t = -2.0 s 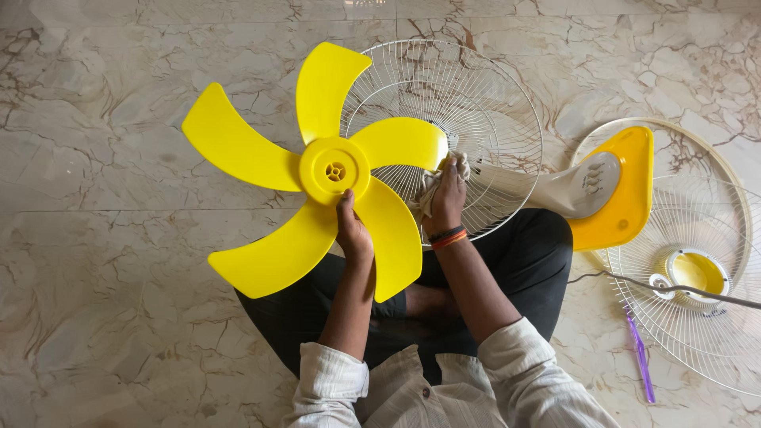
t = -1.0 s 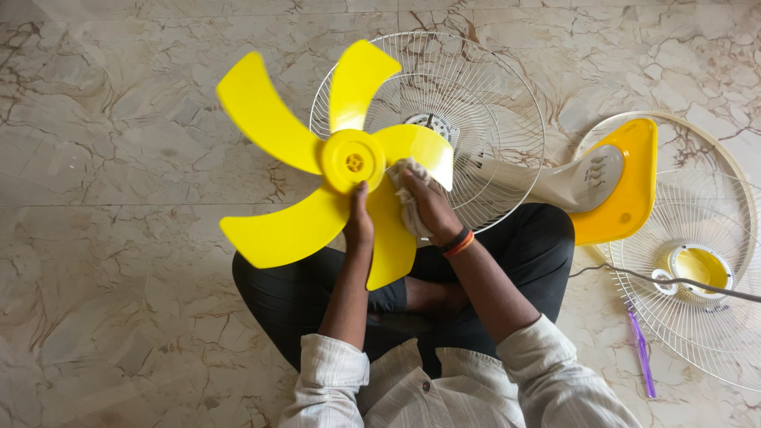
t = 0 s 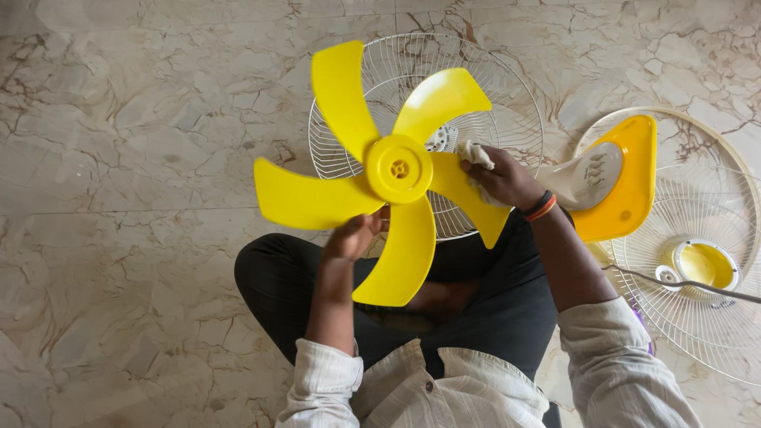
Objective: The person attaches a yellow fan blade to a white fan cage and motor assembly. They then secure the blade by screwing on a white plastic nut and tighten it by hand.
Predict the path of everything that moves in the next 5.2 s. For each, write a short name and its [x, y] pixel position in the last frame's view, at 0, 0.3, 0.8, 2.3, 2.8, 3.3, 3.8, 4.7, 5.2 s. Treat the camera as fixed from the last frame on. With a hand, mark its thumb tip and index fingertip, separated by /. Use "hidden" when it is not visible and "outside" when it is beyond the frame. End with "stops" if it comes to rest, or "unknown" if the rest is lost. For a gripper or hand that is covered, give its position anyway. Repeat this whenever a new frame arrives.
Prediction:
yellow five-blade fan propeller: [398, 169] [380, 166] [337, 162] [399, 102] [429, 87] [421, 96] [445, 85] [434, 71] [428, 74]
white cleaning cloth: [477, 162] [450, 150] [431, 175] [525, 148] [537, 135] [529, 133] [571, 118] [571, 130] [528, 171]
left hand: [365, 217]/[390, 186] [372, 195]/[377, 180] [333, 193]/[345, 179] [384, 119]/[399, 111] [412, 105]/[414, 101] [397, 102]/[410, 104] [383, 59]/[403, 94] [365, 50]/[390, 79] [347, 64]/[397, 62]
right hand: [466, 170]/[461, 161] [445, 158]/[447, 142] [429, 193]/[421, 149] [519, 139]/[516, 131] [530, 120]/[528, 116] [518, 126]/[518, 127] [563, 97]/[555, 93] [551, 133]/[554, 117] [510, 170]/[512, 148]

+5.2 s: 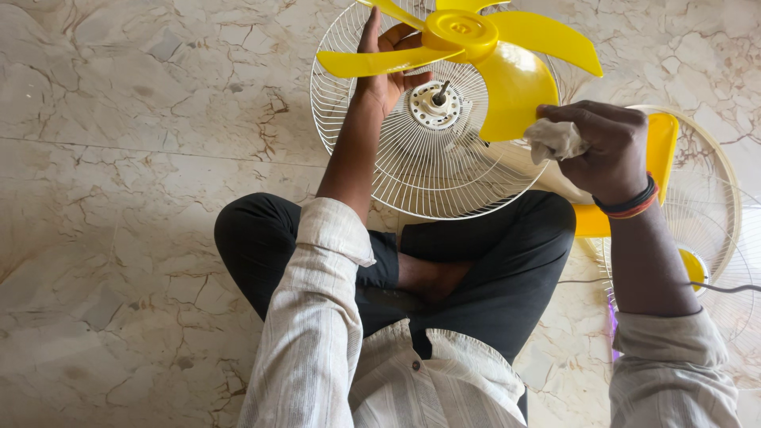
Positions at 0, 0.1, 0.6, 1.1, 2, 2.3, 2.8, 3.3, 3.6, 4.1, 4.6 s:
yellow five-blade fan propeller: [460, 33] [458, 38] [454, 66] [449, 67] [456, 65] [454, 65] [454, 66] [455, 69] [451, 73] [449, 76] [443, 86]
white cleaning cloth: [555, 140] [549, 147] [497, 177] [489, 179] [500, 171] [507, 158] [492, 173] [464, 195] [464, 197] [457, 200] [474, 177]
left hand: [371, 15]/[420, 23] [370, 26]/[418, 29] [390, 58]/[425, 53] [399, 68]/[417, 60] [390, 56]/[428, 59] [389, 53]/[428, 60] [387, 59]/[424, 63] [379, 76]/[395, 63] [376, 75]/[386, 71] [331, 75]/[315, 64] [331, 81]/[313, 68]
right hand: [536, 139]/[544, 115] [541, 146]/[538, 121] [512, 185]/[490, 153] [503, 186]/[483, 152] [515, 177]/[496, 143] [520, 169]/[502, 133] [505, 176]/[486, 146] [476, 198]/[455, 173] [474, 199]/[454, 173] [471, 204]/[448, 178] [474, 184]/[465, 158]

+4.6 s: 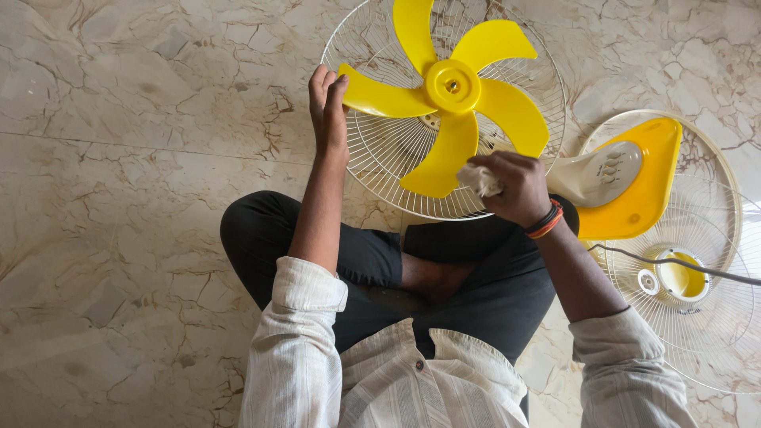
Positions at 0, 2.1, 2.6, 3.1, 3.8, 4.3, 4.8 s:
yellow five-blade fan propeller: [452, 87] [448, 103] [447, 97] [447, 77] [453, 86] [445, 103] [428, 129]
white cleaning cloth: [479, 180] [468, 120] [467, 116] [465, 96] [468, 104] [496, 106] [473, 123]
fan body with white rear cage and yellow base: [499, 145] [499, 145] [499, 145] [499, 145] [499, 145] [545, 154] [535, 168]
right hand: [479, 187]/[472, 161] [471, 121]/[465, 98] [468, 117]/[463, 93] [473, 97]/[467, 73] [475, 110]/[469, 85] [492, 112]/[495, 95] [477, 139]/[477, 127]

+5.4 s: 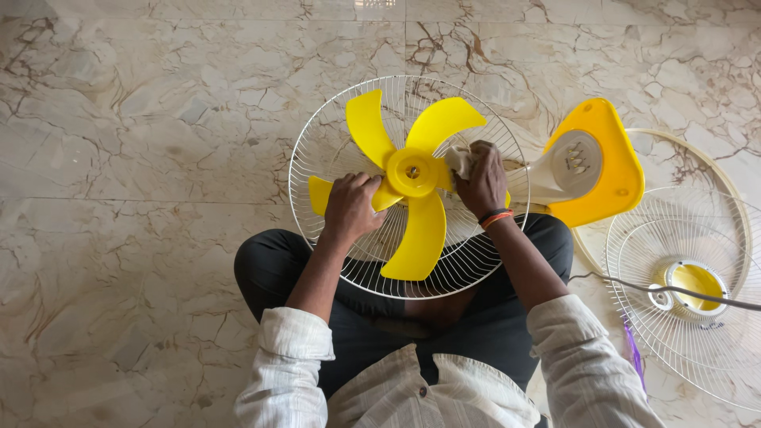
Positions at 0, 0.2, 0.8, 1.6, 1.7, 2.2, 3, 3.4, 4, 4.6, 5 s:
yellow five-blade fan propeller: [413, 172] [413, 171] [413, 169] [414, 170] [415, 171] [417, 175] [415, 173] [406, 174] [416, 187] stops
white cleaning cloth: [460, 162] [437, 167] [494, 131] [495, 157] [496, 162] [468, 265] [313, 196] [313, 185] [312, 170] [427, 126] [485, 164]
fan body with white rear cage and yellow base: [466, 208] [515, 187] [467, 196] [468, 202] [469, 203] [458, 208] [412, 177] [413, 175] [426, 123] [426, 136] [428, 135]
left hand: [385, 209]/[378, 180] [385, 211]/[378, 181] [390, 214]/[378, 181] [296, 151]/[299, 160] [294, 152]/[303, 162] [287, 150]/[303, 169] [290, 155]/[305, 166] [287, 159]/[304, 181] [293, 164]/[304, 190] [293, 164]/[304, 185] [291, 162]/[299, 178]
right hand: [456, 169]/[469, 152] [442, 174]/[440, 156] [488, 138]/[509, 119] [495, 188]/[489, 172] [495, 193]/[491, 179] [463, 269]/[460, 267] [312, 200]/[307, 190] [328, 202]/[301, 200] [325, 173]/[322, 165] [428, 118]/[431, 118] [486, 183]/[487, 177]

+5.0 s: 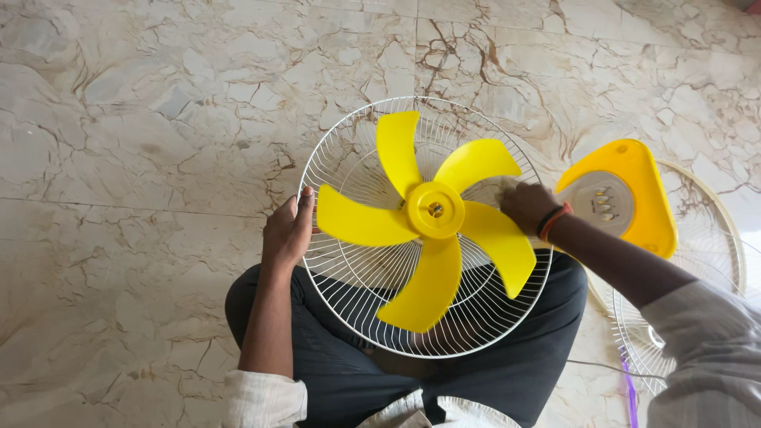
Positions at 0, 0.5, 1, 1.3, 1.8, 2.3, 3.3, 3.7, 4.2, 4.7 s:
white cleaning cloth: [507, 190] [471, 315] [393, 305] [340, 247] [333, 250] [397, 222] [492, 180] [468, 236] [431, 321] [356, 282]
fan body with white rear cage and yellow base: [490, 196] [514, 206] [515, 197] [500, 214] [509, 248] [489, 176] [503, 192] [501, 220] [512, 231] [514, 217]
right hand: [507, 211]/[508, 204] [469, 315]/[465, 313] [384, 300]/[375, 293] [340, 249]/[334, 237] [351, 249]/[327, 244] [345, 201]/[344, 194] [504, 182]/[501, 181] [509, 254]/[513, 249] [442, 318]/[422, 311] [365, 289]/[354, 275]

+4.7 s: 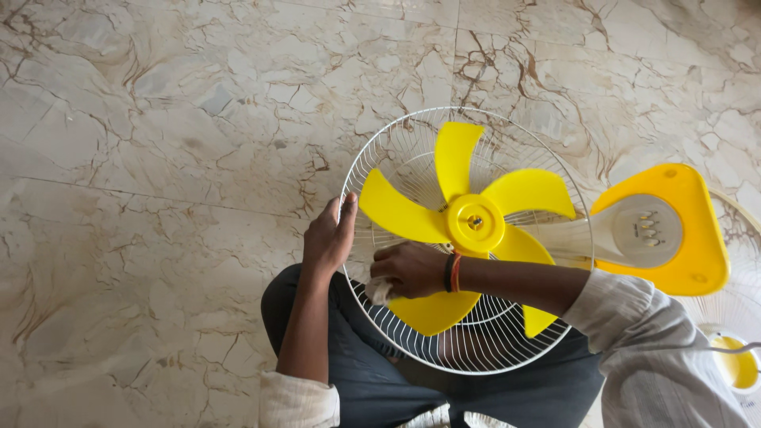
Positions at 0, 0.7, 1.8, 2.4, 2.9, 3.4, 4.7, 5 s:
yellow five-blade fan propeller: [474, 222] [472, 224] [463, 224] [474, 223] [476, 222] [475, 220] [461, 215] [480, 210]
white cleaning cloth: [380, 289] hidden [548, 213] [436, 326] [365, 242] [360, 260] hidden [420, 325]
fan body with white rear cage and yellow base: [549, 235] [520, 246] [535, 216] [546, 253] [541, 293] [543, 289] [534, 251] [537, 219]
right hand: [390, 296]/[380, 281] [384, 168]/[380, 161] [538, 239]/[540, 238] [451, 335]/[436, 321] [375, 245]/[361, 235] [375, 256]/[368, 252] [525, 312]/[514, 300] [455, 343]/[448, 331]

